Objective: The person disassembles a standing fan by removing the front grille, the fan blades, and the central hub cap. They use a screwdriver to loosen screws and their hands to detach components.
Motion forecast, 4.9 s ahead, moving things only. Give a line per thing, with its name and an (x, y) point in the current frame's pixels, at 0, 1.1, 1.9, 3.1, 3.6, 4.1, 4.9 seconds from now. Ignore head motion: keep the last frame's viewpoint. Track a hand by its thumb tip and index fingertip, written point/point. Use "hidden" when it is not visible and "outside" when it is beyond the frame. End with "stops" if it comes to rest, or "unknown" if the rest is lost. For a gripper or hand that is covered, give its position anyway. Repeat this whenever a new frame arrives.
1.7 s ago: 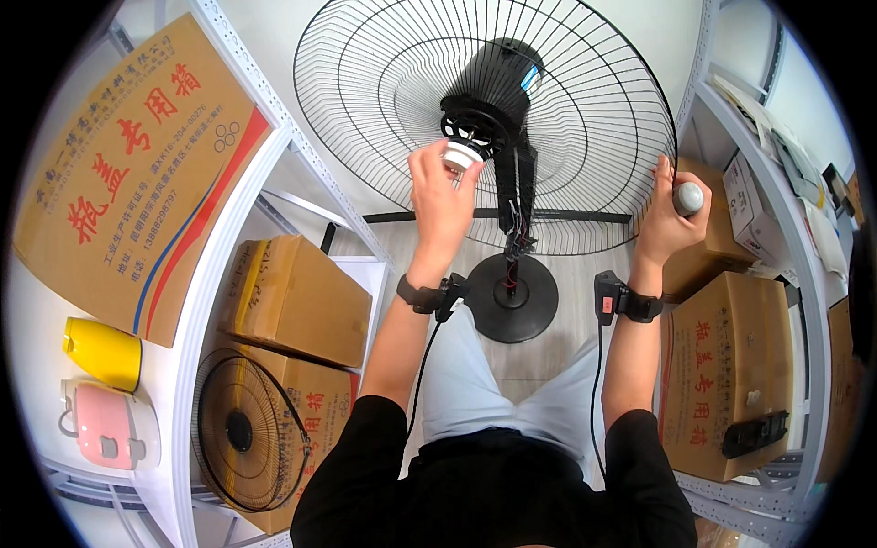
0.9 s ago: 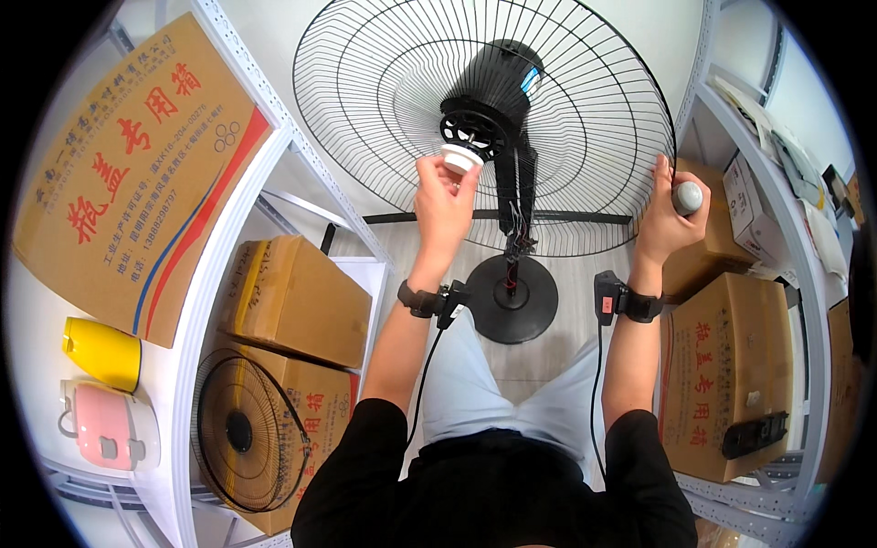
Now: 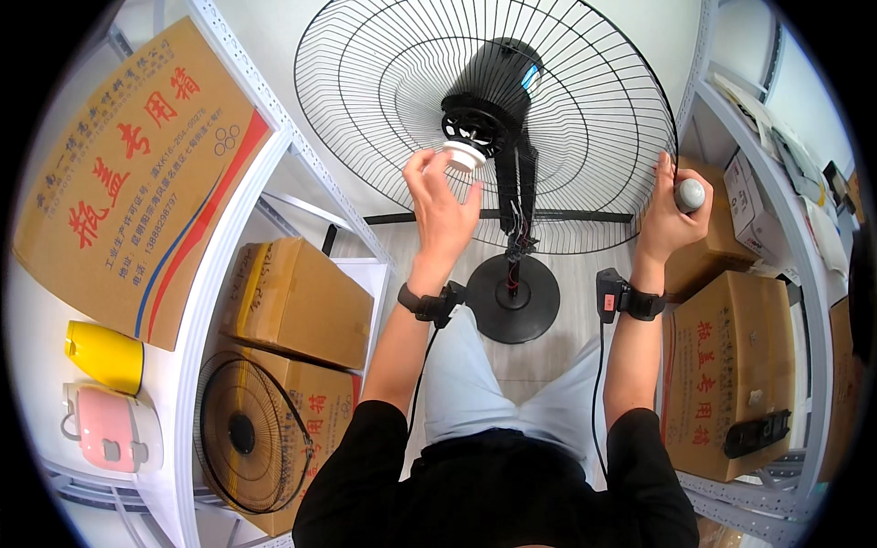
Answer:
gray-handled screwdriver: (689, 196) (688, 195) (690, 185) (684, 187) (682, 194) (689, 167) (688, 158)
black standing fan with rear wire grille: (489, 107) (488, 107) (486, 100) (494, 96) (489, 96) (491, 89) (493, 85)
black grille locking nut: (470, 130) (470, 130) (463, 127) (478, 120) (463, 124) (472, 112) (476, 108)
left hand: (475, 174)/(437, 152) (474, 163)/(434, 148) (490, 128)/(442, 120) (493, 136)/(459, 110) (482, 126)/(443, 129) (490, 124)/(442, 105) (492, 124)/(454, 97)
right hand: (659, 156)/(672, 171) (658, 158)/(671, 170) (661, 144)/(678, 155) (656, 145)/(677, 156) (654, 148)/(674, 157) (651, 133)/(665, 137) (652, 122)/(664, 127)

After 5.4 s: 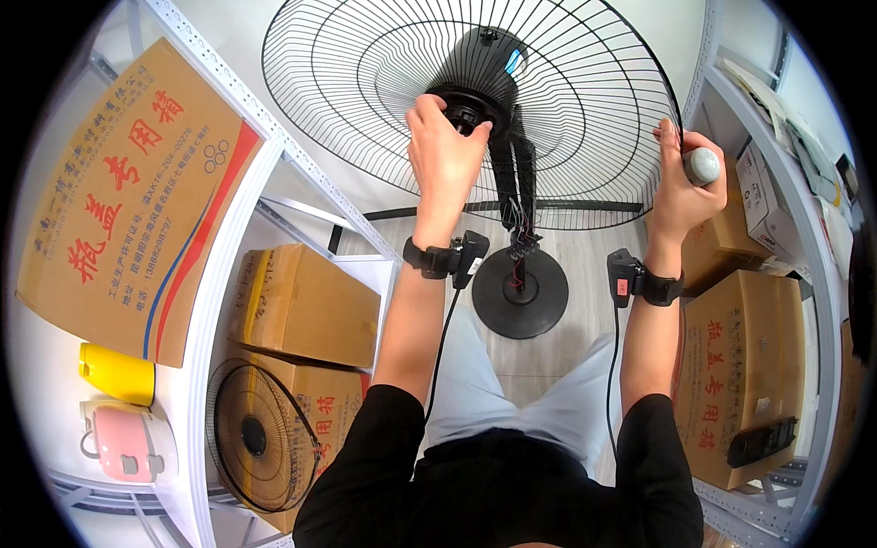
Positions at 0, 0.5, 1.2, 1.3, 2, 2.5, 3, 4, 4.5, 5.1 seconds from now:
gray-handled screwdriver: (700, 167) (700, 168) (701, 177) (701, 173) (696, 177) (697, 184) (700, 187) (680, 318) (486, 233) (416, 246)
black standing fan with rear wire grille: (478, 86) (477, 87) (481, 91) (479, 91) (470, 97) (473, 96) (479, 96) (471, 108) stops
black grille locking nut: (465, 114) (463, 116) (469, 123) (460, 123) (447, 126) (449, 126) (462, 130) (459, 135) (541, 128) (541, 128)
left hand: (486, 125)/(439, 105) (483, 125)/(444, 105) (483, 137)/(445, 114) (479, 127)/(436, 113) (470, 122)/(437, 128) (465, 124)/(433, 132) (484, 132)/(437, 125) (448, 125)/(439, 134) (463, 247)/(467, 189) (431, 232)/(430, 227)
right hand: (658, 123)/(673, 134) (658, 123)/(676, 134) (664, 130)/(684, 138) (666, 128)/(685, 137) (663, 131)/(680, 139) (664, 137)/(682, 143) (669, 139)/(686, 147) (635, 291)/(664, 269) (469, 238)/(479, 218) (548, 242)/(552, 232)

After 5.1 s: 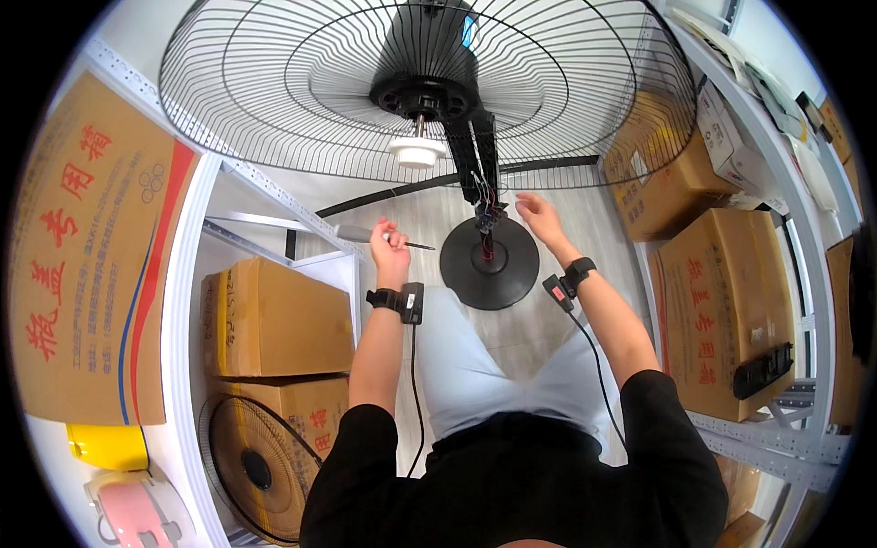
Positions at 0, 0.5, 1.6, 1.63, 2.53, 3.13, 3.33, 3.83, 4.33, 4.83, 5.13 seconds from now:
gray-handled screwdriver: (375, 237) hidden hidden hidden (263, 254) (278, 240) (278, 237) (277, 234) (283, 237) stops
white hub cap: (417, 152) (417, 152) (417, 152) (417, 152) (533, 130) (538, 133) stops
black standing fan with rear wire grille: (428, 74) (428, 74) (478, 88) (471, 88) (515, 46) (526, 27) (524, 22) (533, 20) (530, 29) (519, 30) (517, 38)
left hand: (389, 219)/(386, 214) (439, 188)/(444, 175) (458, 177)/(459, 164) (453, 179)/(454, 164) (281, 220)/(271, 204) (303, 202)/(296, 190) (304, 204)/(296, 191) (301, 201)/(300, 188) stops
right hand: (514, 207)/(516, 196) (495, 179)/(494, 166) (492, 170)/(494, 150) (487, 170)/(491, 148) (522, 142)/(550, 116) (521, 139)/(558, 110) (544, 128)/(567, 108) (531, 140)/(557, 120) (537, 130)/(566, 105) (533, 138)/(568, 114) (530, 146)/(567, 122)

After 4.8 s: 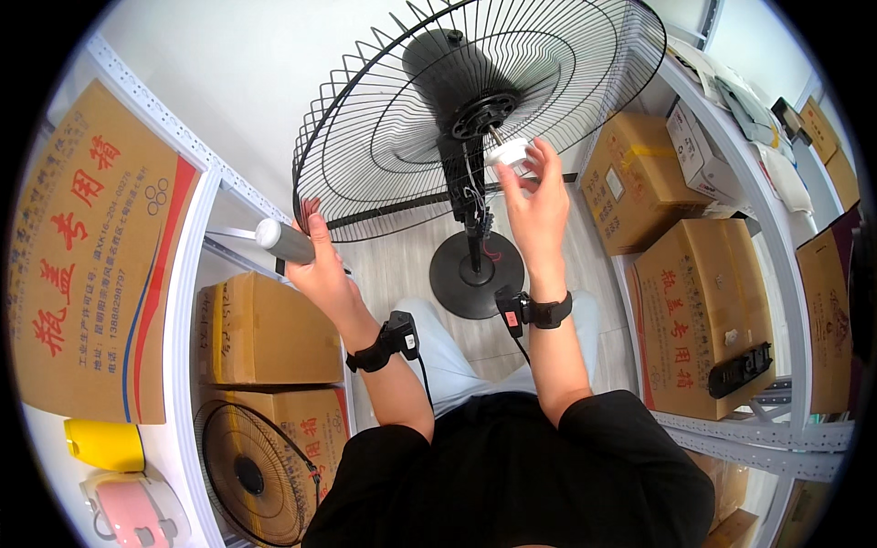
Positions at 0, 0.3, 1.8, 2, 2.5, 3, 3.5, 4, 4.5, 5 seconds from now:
gray-handled screwdriver: (292, 245) (289, 246) (287, 247) (288, 248) (287, 247) (287, 245) (288, 246) (273, 298) (384, 231) (427, 154)
left hand: (311, 213)/(310, 203) (310, 215)/(309, 204) (309, 216)/(304, 205) (309, 216)/(304, 206) (309, 215)/(302, 205) (308, 216)/(303, 204) (310, 216)/(304, 205) (282, 254)/(280, 245) (430, 193)/(431, 189) (475, 130)/(473, 144)
right hand: (503, 163)/(534, 141) (501, 169)/(534, 148) (500, 175)/(534, 149) (498, 170)/(535, 146) (506, 170)/(538, 146) (496, 166)/(535, 133) (493, 176)/(527, 147) stops

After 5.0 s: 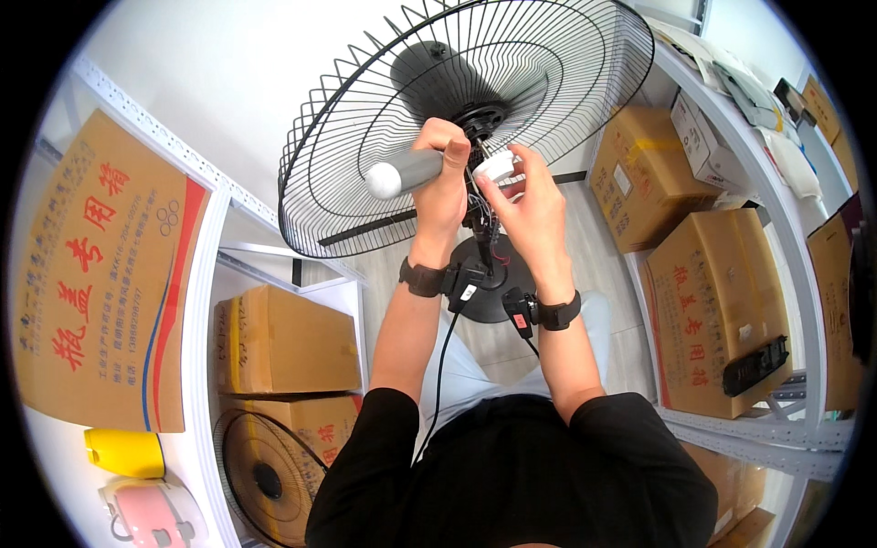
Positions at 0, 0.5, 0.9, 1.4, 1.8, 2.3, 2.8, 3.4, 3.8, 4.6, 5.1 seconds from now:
gray-handled screwdriver: (414, 170) (412, 181) (401, 182) (376, 214) (396, 207) (419, 218) (417, 221) (433, 233) (445, 236) stops
left hand: (457, 142)/(459, 156) (455, 155)/(458, 168) (441, 157)/(448, 171) (395, 195)/(427, 191) (425, 170)/(444, 173) (444, 173)/(453, 163) (443, 174)/(453, 166) (470, 187)/(470, 178) (480, 192)/(475, 186) stops

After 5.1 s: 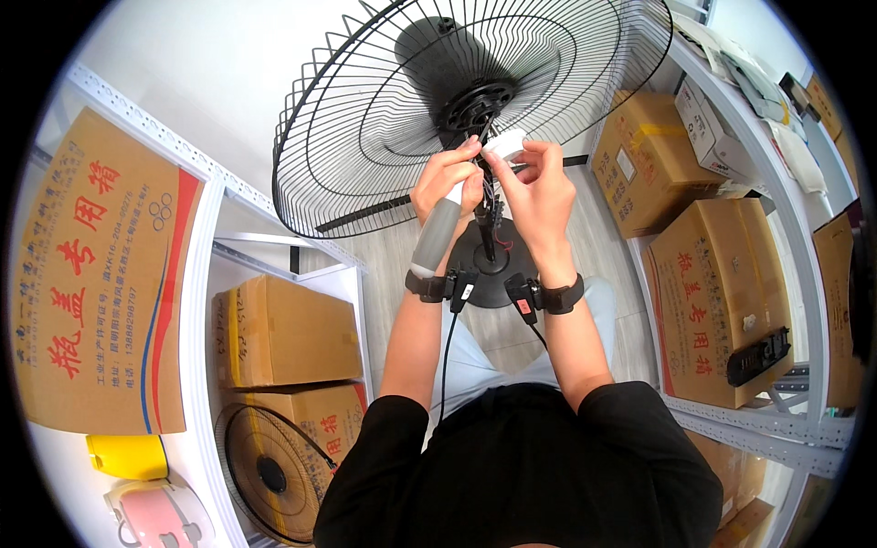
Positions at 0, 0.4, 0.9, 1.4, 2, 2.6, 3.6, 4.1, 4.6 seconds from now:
gray-handled screwdriver: (444, 219) (443, 221) (442, 219) (439, 223) (441, 220) (443, 224) (439, 273) (462, 194) (460, 188)
left hand: (483, 172)/(477, 167) (484, 172)/(478, 165) (482, 172)/(477, 164) (478, 170)/(474, 165) (479, 170)/(476, 165) (479, 170)/(476, 166) (471, 204)/(469, 202) (477, 166)/(475, 150) (478, 163)/(476, 148)
right hand: (494, 158)/(524, 148) (488, 156)/(529, 131) (490, 163)/(528, 125) (488, 161)/(524, 122) (492, 156)/(523, 129) (486, 162)/(520, 130) (494, 159)/(529, 124) (491, 160)/(526, 127) (492, 160)/(519, 130)

